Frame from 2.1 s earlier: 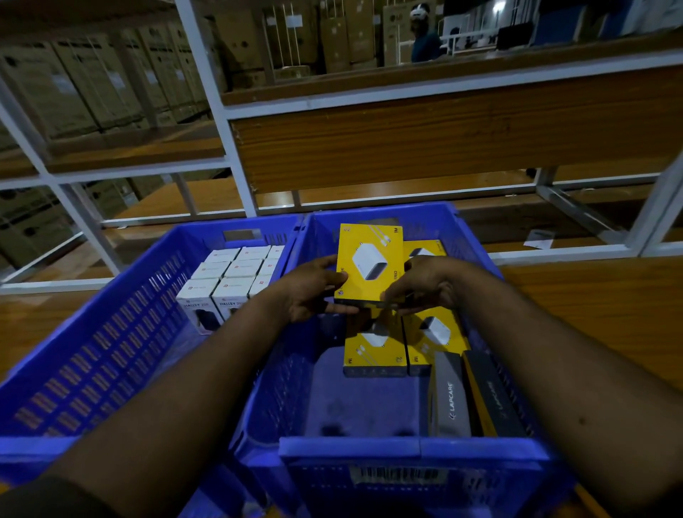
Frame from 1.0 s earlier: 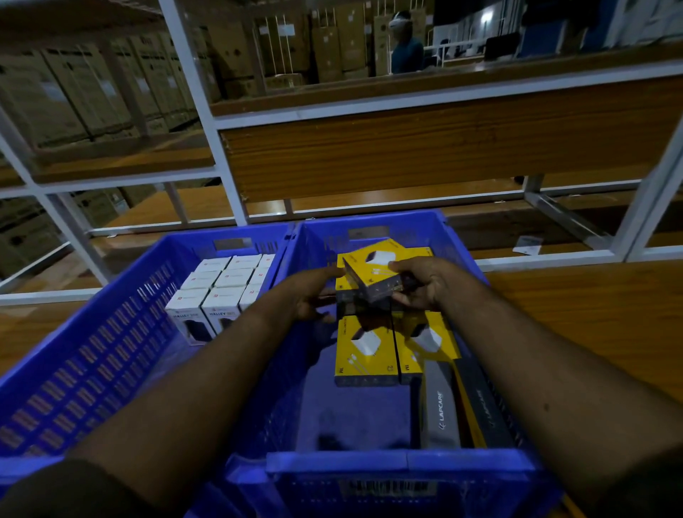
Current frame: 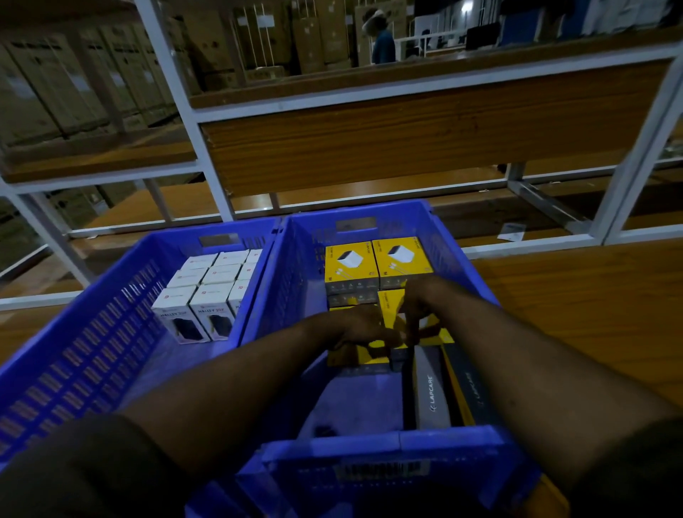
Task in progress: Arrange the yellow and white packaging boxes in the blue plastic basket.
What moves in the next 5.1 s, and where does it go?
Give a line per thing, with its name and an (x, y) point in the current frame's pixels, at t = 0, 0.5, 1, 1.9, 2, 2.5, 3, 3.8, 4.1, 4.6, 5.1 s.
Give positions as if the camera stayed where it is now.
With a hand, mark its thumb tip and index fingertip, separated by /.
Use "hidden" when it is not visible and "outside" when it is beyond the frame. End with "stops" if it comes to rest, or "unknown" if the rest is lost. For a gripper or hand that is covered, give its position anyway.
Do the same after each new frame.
yellow Lapcare box: (429, 390) (429, 390) (429, 386) (359, 362) (354, 341) (363, 290) (357, 277) (342, 253) (335, 258) (345, 258) (349, 274)
left hand: (405, 336)/(401, 333) (400, 329)/(393, 312) (343, 279)/(341, 265) (341, 283)/(342, 290) (342, 285)/(340, 294) (347, 267)/(346, 276) (344, 269)/(356, 265) (304, 223)/(350, 255) (329, 251)/(335, 250) (326, 256)/(333, 252) (324, 255)/(303, 247)
right hand: (409, 335)/(410, 311) (396, 325)/(401, 318) (401, 352)/(414, 335) (367, 318)/(376, 317) (367, 299)/(375, 298) (378, 249)/(387, 258) (365, 231)/(365, 230) (346, 268)/(350, 236) (349, 265)/(341, 245) (370, 257)/(379, 222) (355, 279)/(367, 277)

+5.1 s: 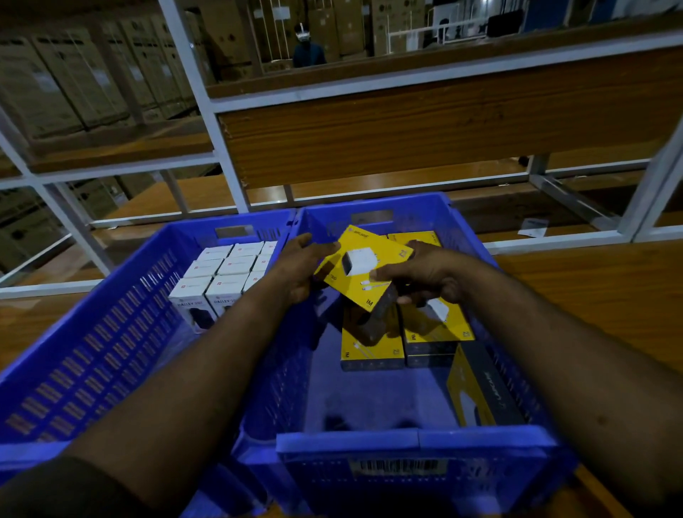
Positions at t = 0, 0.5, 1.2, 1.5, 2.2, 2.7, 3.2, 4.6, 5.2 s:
yellow Lapcare box: (365, 267) (372, 297) (370, 311) (367, 315) (370, 318) stops
yellow Lapcare box: (479, 387) (479, 387) (479, 387) (479, 387) (479, 387) (479, 387) (469, 391) (387, 297) (389, 266)
left hand: (340, 247)/(318, 239) (357, 285)/(356, 295) (368, 338)/(357, 335) (358, 338)/(344, 335) (374, 334)/(351, 314) (376, 307)/(364, 274) (378, 297)/(373, 275) (405, 259)/(408, 272) (375, 246)/(383, 256)
right hand: (371, 272)/(384, 270) (374, 285)/(380, 294) (387, 350)/(412, 341) (386, 346)/(407, 355) (388, 337)/(404, 340) (430, 358)/(439, 347) (439, 375)/(452, 362) (406, 212)/(398, 243) (404, 251)/(403, 249)

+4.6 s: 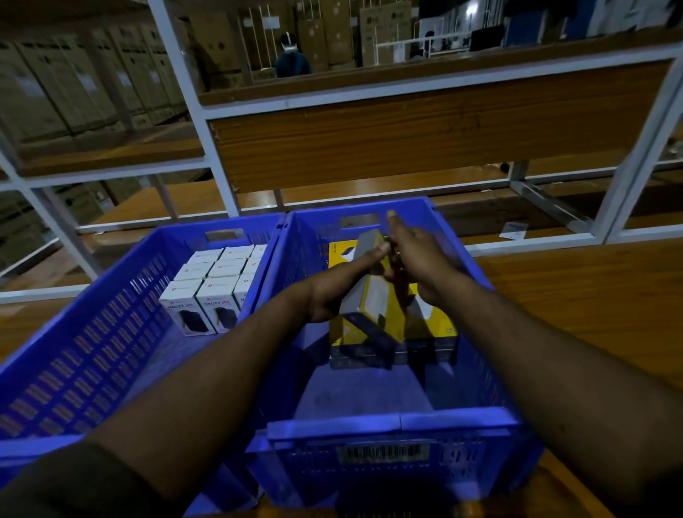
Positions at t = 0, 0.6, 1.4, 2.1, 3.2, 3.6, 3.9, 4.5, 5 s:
yellow Lapcare box: (372, 294) (375, 265) (362, 263) (390, 275) (413, 300) stops
left hand: (389, 259)/(393, 271) (361, 247)/(370, 256) (348, 253)/(356, 256) (374, 282)/(363, 285) (393, 323)/(395, 310) (391, 297)/(382, 289) (345, 266)/(315, 263) (354, 265)/(329, 255) (368, 270)/(361, 249)
right hand: (390, 214)/(383, 244) (389, 251)/(388, 249) (393, 260)/(385, 236) (404, 271)/(408, 270) (422, 315)/(412, 291) (411, 303)/(416, 294) (400, 266)/(417, 260) (382, 266)/(393, 250) (374, 266)/(388, 249)

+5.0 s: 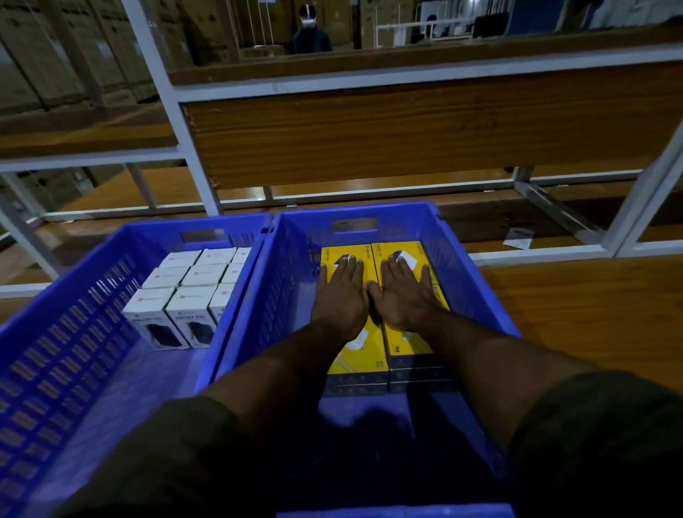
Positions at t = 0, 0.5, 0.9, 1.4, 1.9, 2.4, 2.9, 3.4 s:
left hand: (363, 284)/(357, 259) (364, 284)/(358, 259) (373, 294)/(363, 263) (372, 296)/(363, 263) (349, 288)/(338, 249) (195, 249)/(186, 226) (171, 270)/(167, 260) (187, 278)/(187, 259)
right hand: (371, 280)/(386, 259) (370, 279)/(386, 258) (372, 279)/(386, 258) (372, 279)/(382, 261) (351, 273)/(361, 258) (212, 239)/(230, 216) (190, 281)/(224, 260) (194, 283)/(225, 260)

